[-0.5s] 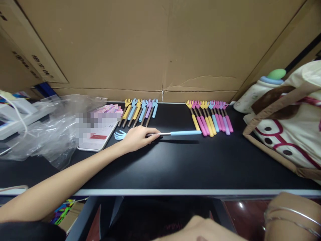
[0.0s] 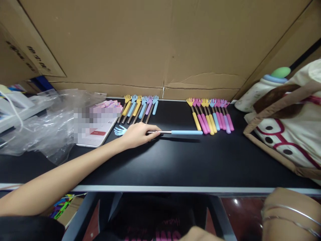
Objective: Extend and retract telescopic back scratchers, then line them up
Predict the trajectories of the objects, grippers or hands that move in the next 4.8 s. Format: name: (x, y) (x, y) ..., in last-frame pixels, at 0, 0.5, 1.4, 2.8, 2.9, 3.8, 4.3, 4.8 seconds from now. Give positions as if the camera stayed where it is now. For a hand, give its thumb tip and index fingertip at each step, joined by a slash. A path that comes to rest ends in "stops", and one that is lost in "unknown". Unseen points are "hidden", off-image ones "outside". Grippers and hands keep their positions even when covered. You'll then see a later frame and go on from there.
blue telescopic back scratcher: (160, 132) (160, 131) (160, 128) (160, 125) (161, 125) (162, 131) stops

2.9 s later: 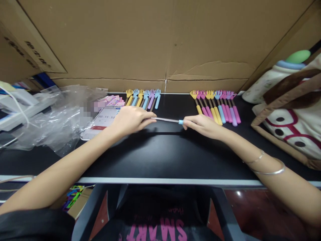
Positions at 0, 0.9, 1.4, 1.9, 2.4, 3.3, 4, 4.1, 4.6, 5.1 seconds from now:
blue telescopic back scratcher: (164, 119) (165, 125) (165, 121) (165, 123) (168, 126) (164, 124) (167, 125) (167, 125) (165, 118) (162, 117)
left hand: (155, 120)/(153, 118) (159, 126)/(159, 135) (159, 122)/(156, 120) (160, 125)/(155, 122) (163, 128)/(160, 136) (161, 125)/(154, 123) (163, 127)/(158, 129) (163, 127)/(160, 131) (160, 121)/(157, 119) (158, 119)/(156, 116)
right hand: (183, 121)/(187, 129) (185, 119)/(191, 126) (183, 119)/(188, 129) (182, 120)/(189, 132) (187, 118)/(195, 125) (181, 122)/(187, 134) (184, 122)/(190, 125) (184, 122)/(191, 124) (184, 121)/(187, 118) (185, 119)/(186, 120)

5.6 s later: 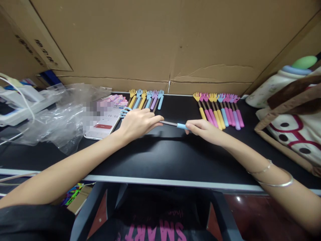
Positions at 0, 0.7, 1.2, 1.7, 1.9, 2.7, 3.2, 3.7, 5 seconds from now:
left hand: (162, 124)/(159, 121) (163, 128)/(160, 135) (164, 126)/(166, 125) (164, 124)/(165, 120) (165, 125)/(166, 121) (166, 128)/(165, 128) (167, 129)/(167, 129) (167, 128)/(166, 128) (158, 120)/(152, 119)
right hand: (185, 125)/(187, 135) (184, 127)/(188, 128) (185, 126)/(189, 124) (184, 124)/(186, 130) (183, 125)/(186, 134) (181, 128)/(185, 130) (184, 129)/(186, 129) (185, 129)/(186, 130) (191, 120)/(194, 120)

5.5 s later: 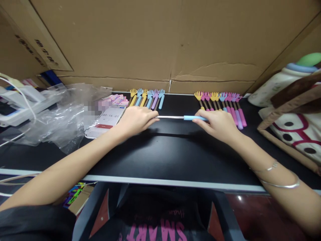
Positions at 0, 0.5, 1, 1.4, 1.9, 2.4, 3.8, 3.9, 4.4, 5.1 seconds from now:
blue telescopic back scratcher: (169, 117) (169, 118) (169, 121) (169, 123) (170, 123) (170, 124) (169, 126) stops
left hand: (158, 119)/(151, 119) (159, 119)/(153, 119) (161, 120)/(154, 120) (161, 124)/(161, 120) (162, 125)/(164, 123) (163, 127)/(164, 126) (164, 126)/(162, 123) (163, 126)/(162, 123) (163, 127)/(160, 125) (164, 129)/(162, 127)
right hand: (193, 119)/(197, 120) (192, 121)/(195, 125) (189, 122)/(195, 131) (189, 124)/(195, 132) (190, 123)/(195, 125) (188, 124)/(194, 125) (184, 129)/(188, 136) (184, 130)/(188, 136) (185, 130)/(189, 135) (185, 129)/(189, 132)

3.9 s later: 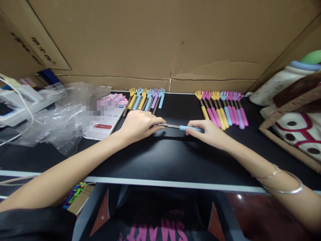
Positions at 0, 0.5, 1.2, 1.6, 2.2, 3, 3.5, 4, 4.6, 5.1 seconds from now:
left hand: (163, 126)/(162, 123) (163, 127)/(160, 125) (164, 129)/(162, 127) (167, 129)/(165, 132) (167, 125)/(166, 122) (168, 126)/(166, 122) (161, 122)/(161, 119) (162, 121)/(163, 119) (166, 125)/(166, 123) (164, 123)/(163, 121)
right hand: (184, 130)/(188, 136) (185, 130)/(190, 135) (185, 129)/(189, 131) (186, 131)/(193, 128) (186, 129)/(191, 129) (184, 131)/(187, 136) (191, 124)/(192, 125) (189, 126)/(189, 130) (188, 129)/(188, 140) (194, 124)/(193, 123)

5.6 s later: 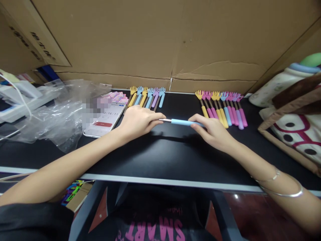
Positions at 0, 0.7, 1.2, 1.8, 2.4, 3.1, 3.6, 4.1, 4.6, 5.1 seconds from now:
left hand: (163, 120)/(162, 118) (164, 121)/(163, 118) (156, 117)/(163, 113) (155, 118)/(155, 116) (156, 125)/(156, 124) (161, 130)/(161, 130) (161, 125)/(159, 124) (163, 126)/(160, 126) (164, 125)/(163, 123) (164, 126)/(163, 124)
right hand: (191, 124)/(190, 127) (188, 125)/(187, 131) (189, 128)/(190, 128) (197, 125)/(199, 125) (196, 126)/(201, 127) (195, 127)/(197, 125) (194, 125)/(196, 124) (192, 126)/(193, 126) (189, 128)/(192, 129) (188, 130)/(191, 134)

